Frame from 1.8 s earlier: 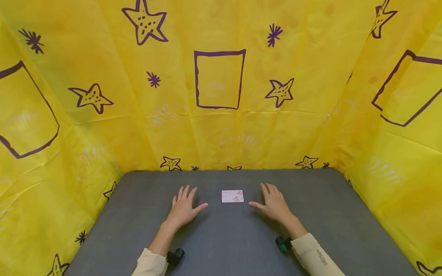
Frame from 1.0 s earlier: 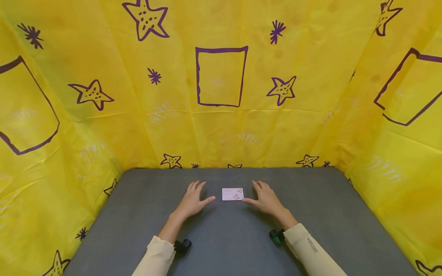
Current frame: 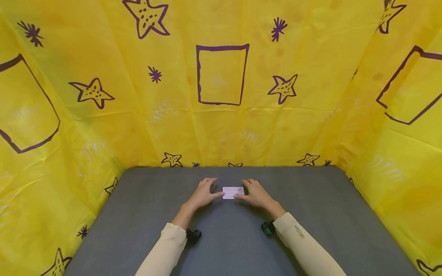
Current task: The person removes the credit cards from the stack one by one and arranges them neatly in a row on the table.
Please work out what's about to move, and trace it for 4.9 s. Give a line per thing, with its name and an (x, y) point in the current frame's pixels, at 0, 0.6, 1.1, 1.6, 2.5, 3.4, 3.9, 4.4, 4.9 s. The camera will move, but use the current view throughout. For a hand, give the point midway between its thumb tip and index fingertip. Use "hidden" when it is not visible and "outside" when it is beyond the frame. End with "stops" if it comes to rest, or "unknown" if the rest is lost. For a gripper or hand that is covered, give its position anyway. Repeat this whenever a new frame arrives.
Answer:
pale pink card with red figures: (233, 192) (233, 192) (233, 193) (233, 193) (231, 192) (214, 199) (200, 204) (184, 208) (167, 212)
left hand: (218, 187) (224, 192) (225, 195) (226, 195) (223, 195) (205, 202) (190, 206) (174, 211) (158, 215)
right hand: (236, 190) (234, 193) (235, 196) (235, 196) (234, 196) (218, 203) (204, 207) (188, 212) (171, 216)

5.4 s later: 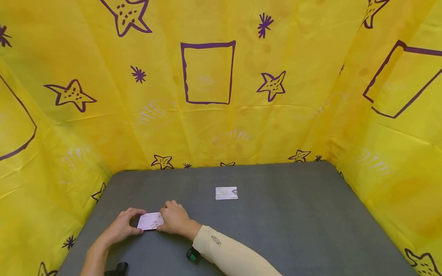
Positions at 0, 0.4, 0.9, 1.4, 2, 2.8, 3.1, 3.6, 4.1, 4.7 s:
left hand: (141, 226) (139, 228) (139, 228) (139, 228) (146, 216) (168, 195) (178, 193) (195, 191) (204, 191) (214, 192)
right hand: (155, 225) (153, 228) (153, 229) (153, 229) (158, 220) (184, 200) (196, 195) (209, 188) (219, 186) (226, 189)

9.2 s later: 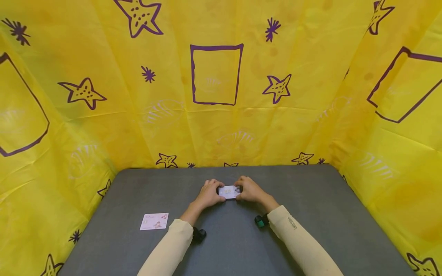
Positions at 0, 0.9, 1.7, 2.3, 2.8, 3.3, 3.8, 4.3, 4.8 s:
white card with dark emblem: (229, 192) (227, 191) (220, 193) (210, 196) (200, 200) (192, 204) (185, 208) (182, 214) (181, 218)
left hand: (222, 194) (219, 193) (211, 195) (200, 199) (189, 203) (180, 208) (174, 213) (170, 219) (169, 224)
right hand: (232, 194) (230, 193) (224, 195) (213, 198) (203, 202) (195, 207) (189, 211) (186, 216) (184, 222)

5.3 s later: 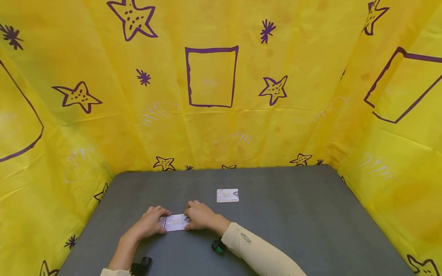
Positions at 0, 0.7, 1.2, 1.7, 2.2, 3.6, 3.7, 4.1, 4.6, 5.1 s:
left hand: (164, 227) (164, 228) (164, 228) (169, 214) (179, 202) (210, 194) (211, 194) (215, 194) (220, 196) (219, 196)
right hand: (181, 226) (181, 228) (181, 226) (183, 215) (193, 203) (221, 192) (222, 192) (226, 194) (230, 197) (231, 198)

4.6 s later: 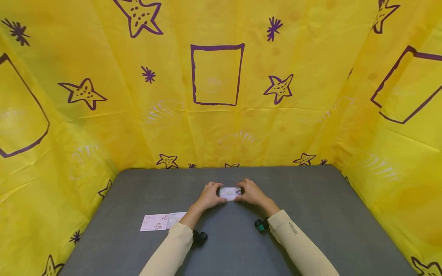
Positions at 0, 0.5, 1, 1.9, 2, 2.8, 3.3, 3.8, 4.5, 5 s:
white card with dark emblem: (230, 194) (230, 194) (230, 194) (230, 192) (231, 192) (228, 193) (226, 194) (223, 198) (215, 204) (211, 208)
left hand: (223, 195) (222, 195) (223, 196) (223, 195) (223, 195) (219, 195) (217, 197) (213, 200) (205, 208) (201, 212)
right hand: (233, 195) (234, 196) (234, 197) (234, 194) (234, 195) (232, 195) (230, 197) (228, 199) (220, 206) (215, 211)

